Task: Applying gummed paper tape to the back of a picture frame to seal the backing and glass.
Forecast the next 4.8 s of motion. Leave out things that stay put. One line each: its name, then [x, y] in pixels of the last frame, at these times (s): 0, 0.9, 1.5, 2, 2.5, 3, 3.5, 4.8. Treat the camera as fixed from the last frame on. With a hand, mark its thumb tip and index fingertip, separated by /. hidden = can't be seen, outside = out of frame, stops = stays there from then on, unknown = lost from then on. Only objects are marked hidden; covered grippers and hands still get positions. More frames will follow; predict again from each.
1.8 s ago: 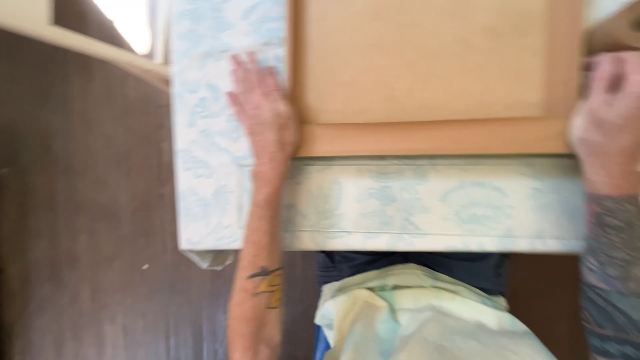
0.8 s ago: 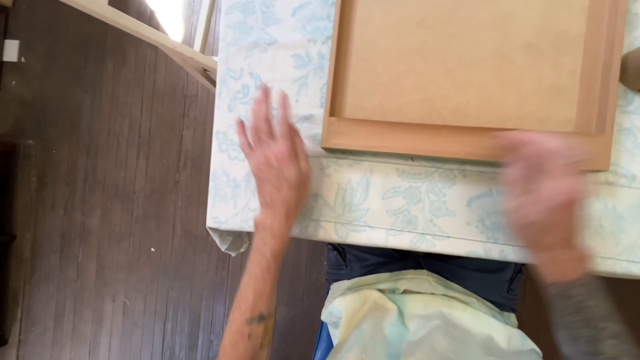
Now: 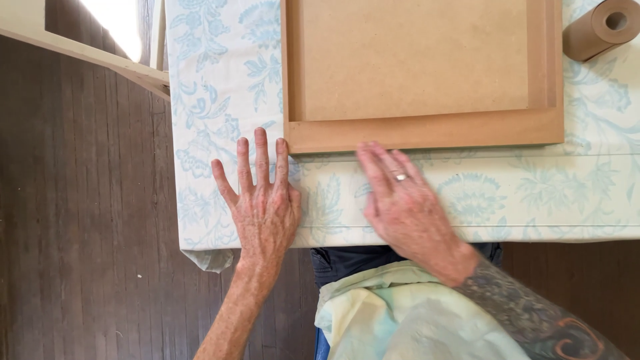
left hand: [283, 184]/[283, 140] [284, 184]/[279, 140] [276, 68]/[251, 47] [249, 74]/[239, 51] [252, 100]/[257, 66] outside outside [557, 90]/[568, 77]
right hand: [375, 195]/[359, 150] [607, 172]/outside [577, 38]/[572, 38] [601, 54]/[589, 50] outside outside outside outside

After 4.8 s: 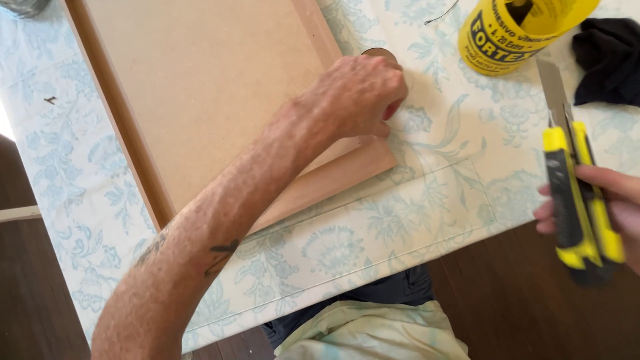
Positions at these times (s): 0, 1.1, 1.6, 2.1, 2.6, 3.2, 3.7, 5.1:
yellow and black utility knife: [572, 185] [419, 209] [424, 202] [425, 202] [416, 194] [424, 213] [495, 268] [186, 290]
left hand: [379, 128]/[378, 118] [403, 112]/[421, 104] [403, 113]/[422, 106] [420, 101]/[426, 102] [425, 103]/[432, 100] [421, 101]/[430, 100] [388, 89]/[411, 91] [171, 266]/[154, 248]
right hand: [599, 184]/[561, 181] [417, 218]/[402, 206] [420, 212]/[411, 200] [414, 208]/[409, 193] [407, 204]/[403, 190] [413, 223]/[410, 208] [493, 290]/[500, 277] [194, 295]/[176, 286]

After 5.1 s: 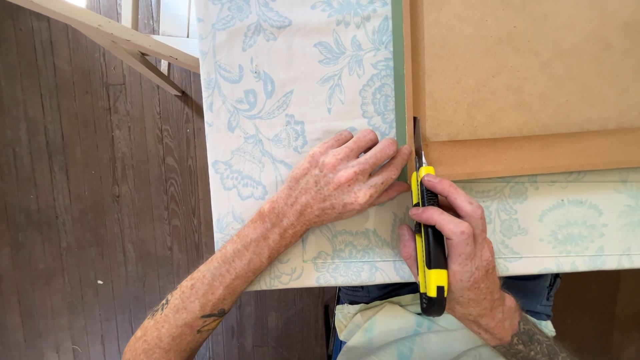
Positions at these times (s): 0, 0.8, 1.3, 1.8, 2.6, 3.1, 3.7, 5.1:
yellow and black utility knife: [428, 218] [431, 231] [490, 270] [629, 227] outside stops
left hand: [414, 180]/[404, 149] [412, 180]/[405, 150] [408, 182]/[403, 152] [413, 186]/[421, 152] [403, 184]/[415, 176] [420, 187]/[429, 187] [413, 184]/[422, 183] [409, 184]/[407, 185]
right hand: [405, 225]/[420, 209] [406, 248]/[420, 229] [460, 295]/[499, 279] outside outside outside outside [460, 193]/[459, 178]

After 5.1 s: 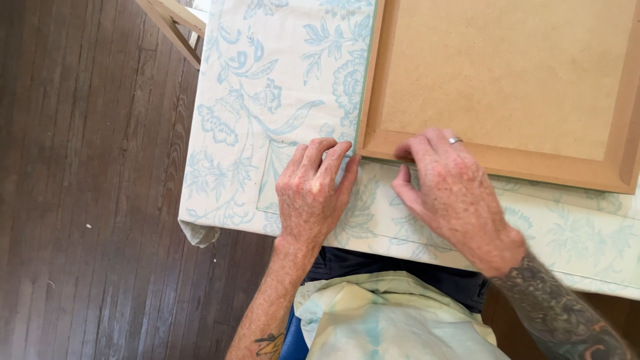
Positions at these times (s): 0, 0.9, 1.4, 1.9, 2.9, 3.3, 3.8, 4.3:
left hand: [353, 150]/[348, 147] [373, 159]/[379, 156] [374, 158]/[377, 155] [369, 160]/[366, 156] [366, 149]/[368, 148] [368, 160]/[365, 163] [357, 150]/[359, 161] [364, 170]/[385, 151]
right hand: [399, 171]/[399, 156] [547, 198]/[550, 188] [589, 208]/[597, 195] [510, 190]/[510, 177] [422, 158]/[376, 162] [527, 206]/[500, 193] unknown

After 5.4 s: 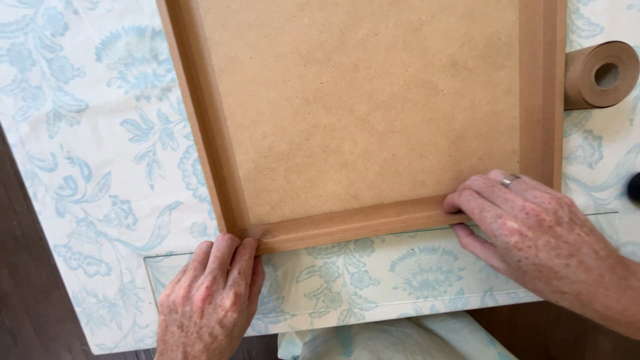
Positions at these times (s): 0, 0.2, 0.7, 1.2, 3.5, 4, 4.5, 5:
left hand: [250, 246]/[252, 234] [253, 249]/[250, 235] [222, 254]/[215, 259] [215, 256]/[205, 248] [277, 287]/[270, 267] outside outside outside
right hand: [458, 229]/[456, 205] [418, 227]/[416, 214] [317, 250]/[307, 225] [258, 261]/[239, 236] outside outside outside outside

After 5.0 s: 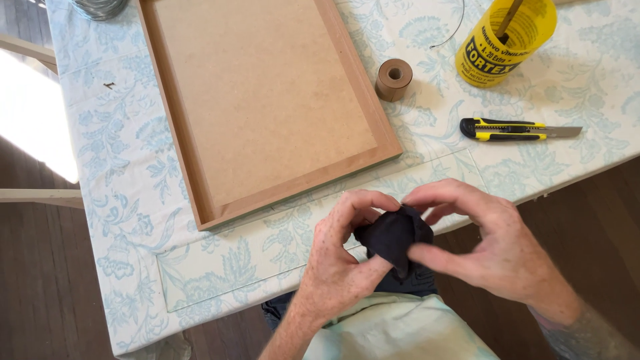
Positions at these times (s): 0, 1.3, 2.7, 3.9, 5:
black cloth: [396, 237] [425, 216] [224, 204] [219, 207] [216, 198]
left hand: [395, 237]/[395, 215] [425, 274]/[413, 225] [255, 235]/[241, 220] [251, 238]/[236, 221] [244, 240]/[223, 227]
right hand: [414, 246]/[409, 208] [434, 258]/[437, 227] [227, 205]/[219, 212] [226, 209]/[211, 214] [224, 200]/[205, 208]

